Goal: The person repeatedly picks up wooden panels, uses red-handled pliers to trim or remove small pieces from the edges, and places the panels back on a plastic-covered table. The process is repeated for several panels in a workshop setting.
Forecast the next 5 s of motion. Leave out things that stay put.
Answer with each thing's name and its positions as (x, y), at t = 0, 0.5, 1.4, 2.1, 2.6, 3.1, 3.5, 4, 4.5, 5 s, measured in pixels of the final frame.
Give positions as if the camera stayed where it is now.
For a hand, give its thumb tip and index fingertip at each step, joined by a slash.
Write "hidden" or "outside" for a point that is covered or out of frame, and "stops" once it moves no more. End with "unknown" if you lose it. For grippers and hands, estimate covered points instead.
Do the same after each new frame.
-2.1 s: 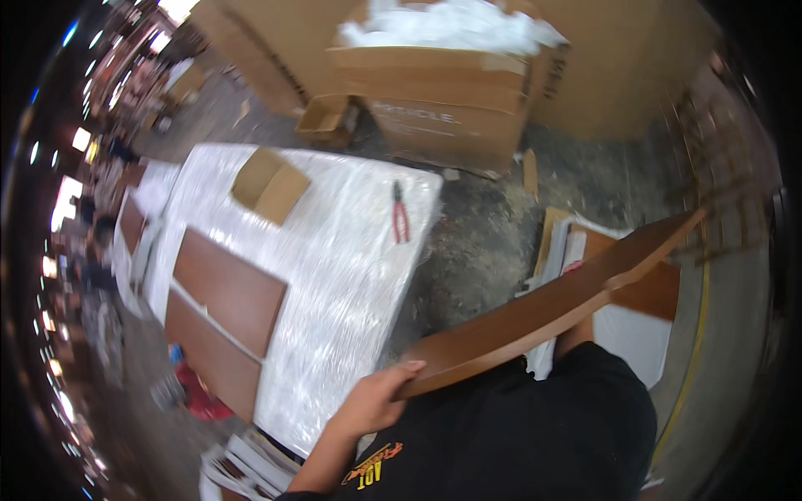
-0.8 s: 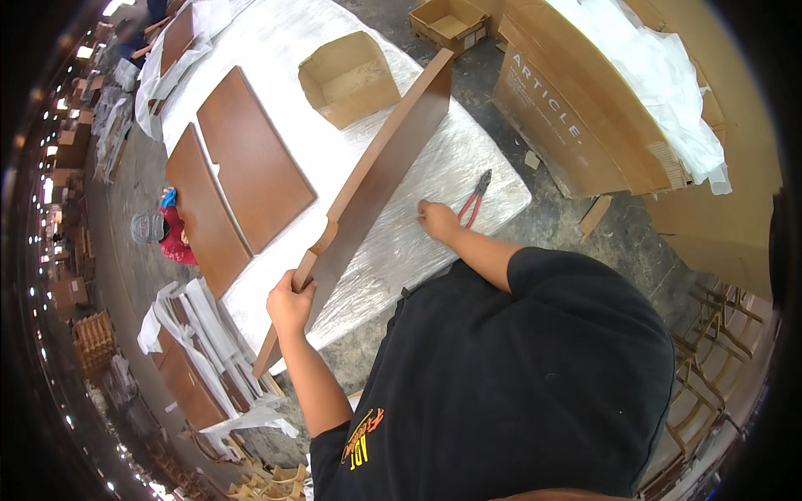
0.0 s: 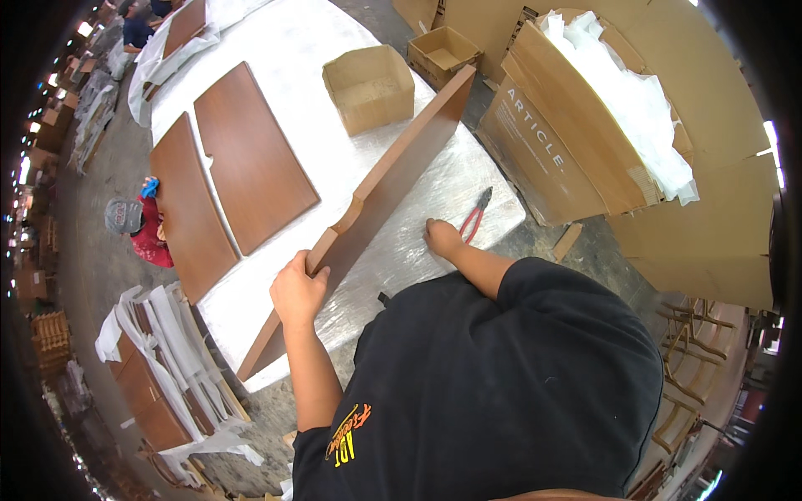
notched brown wooden panel: (372, 215) (364, 216) (377, 216) (369, 236) (348, 246) stops
red-handled pliers: (476, 215) (476, 215) (476, 215) (490, 229) (394, 248) (367, 242) (364, 241) (360, 239) (356, 272) (378, 243)
left hand: (326, 272)/(307, 258) (333, 267)/(308, 248) (355, 264)/(340, 255) (345, 276)/(334, 274) (335, 261)/(320, 259) (338, 258)/(324, 252) stops
right hand: (426, 234)/(430, 230) (386, 236)/(386, 235) (476, 161)/(488, 162) (482, 219)/(482, 224) (409, 248)/(417, 241) (396, 241)/(391, 231) (395, 231)/(390, 221) (386, 238)/(381, 229) (370, 272)/(356, 265) (399, 242)/(401, 235)

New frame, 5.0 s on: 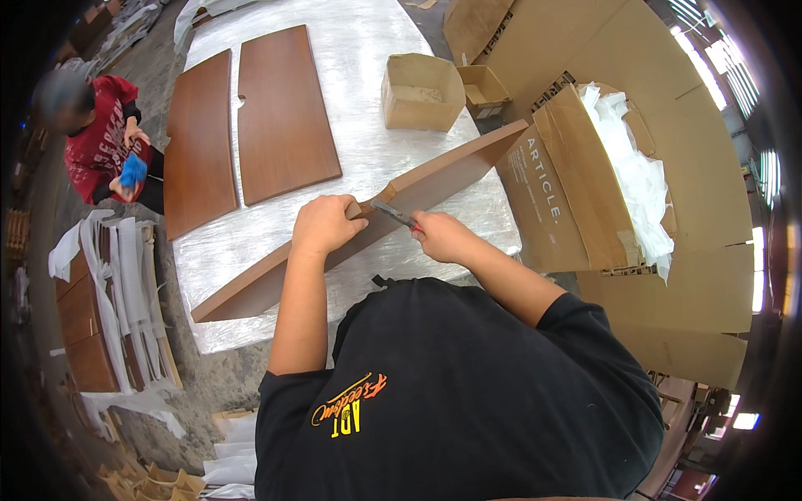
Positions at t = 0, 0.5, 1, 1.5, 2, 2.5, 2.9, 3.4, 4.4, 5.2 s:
notched brown wooden panel: (372, 220) (371, 221) (372, 223) (369, 219) (365, 226) (361, 235) (357, 227) (368, 228) (372, 227) (374, 210)
red-handled pliers: (410, 222) (411, 213) (414, 211) (422, 214) (405, 185) (396, 195) (390, 186) (409, 189) (413, 243) (480, 221)
right hand: (417, 232)/(420, 227) (421, 224)/(419, 214) (423, 217)/(420, 211) (430, 223)/(434, 217) (409, 183)/(408, 176) (401, 193)/(398, 185) (397, 187)/(393, 179) (419, 194)/(418, 190) (397, 260)/(406, 257) (454, 230)/(464, 240)

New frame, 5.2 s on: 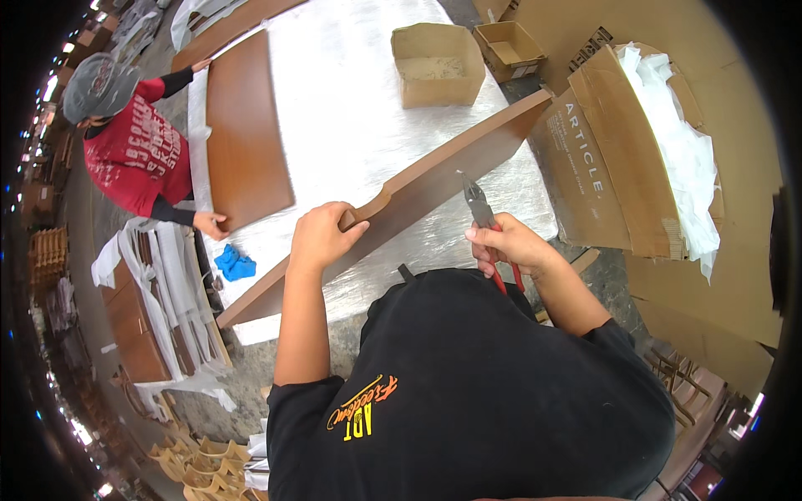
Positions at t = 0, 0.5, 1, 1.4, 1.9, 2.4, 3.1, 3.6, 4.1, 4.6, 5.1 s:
notched brown wooden panel: (382, 215) (408, 204) (418, 204) (396, 212) (387, 227) (384, 224) (392, 220) (390, 220) (390, 215) (389, 214) (386, 221)
red-handled pliers: (489, 232) (451, 64) (445, 59) (464, 220) (424, 247) (423, 245) (419, 253) (416, 261) (431, 199) (434, 66) (491, 75)
left hand: (364, 226)/(349, 222) (379, 215)/(369, 224) (397, 209)/(382, 219) (381, 219)/(363, 210) (378, 226)/(359, 221) (380, 226)/(360, 223) (385, 228)/(363, 226) (379, 228)/(359, 226) (380, 212)/(354, 221) (395, 212)/(369, 227) (392, 215)/(376, 232)
right hand: (465, 236)/(478, 245) (442, 41)/(440, 60) (441, 42)/(431, 54) (450, 225)/(447, 230) (409, 246)/(414, 252) (401, 234)/(414, 258) (396, 245)/(416, 267) (407, 240)/(420, 266) (414, 172)/(428, 210) (431, 44)/(422, 58) (486, 40)/(475, 62)

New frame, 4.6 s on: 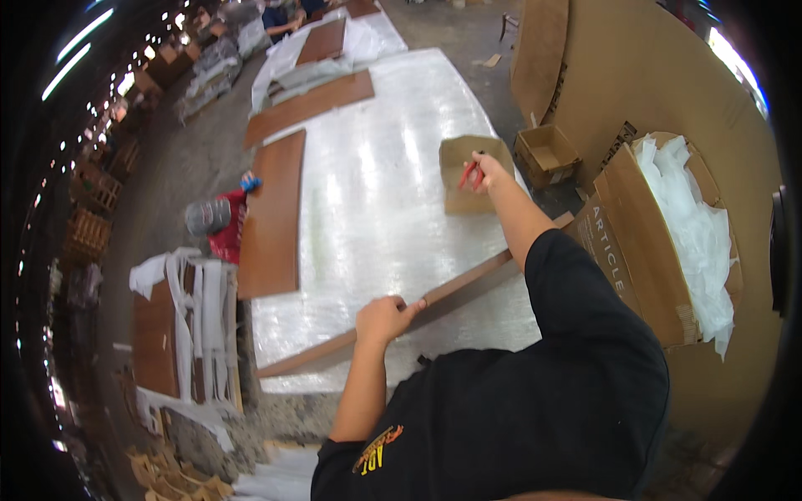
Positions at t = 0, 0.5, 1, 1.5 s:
red-handled pliers: (474, 172) (516, 188) (504, 351) (483, 334)
left hand: (424, 303)/(401, 313) (422, 305)/(406, 318) (450, 306)/(435, 282) (467, 295)/(454, 284)
right hand: (472, 150)/(463, 163) (513, 156)/(503, 177) (499, 362)/(505, 353) (492, 332)/(496, 325)

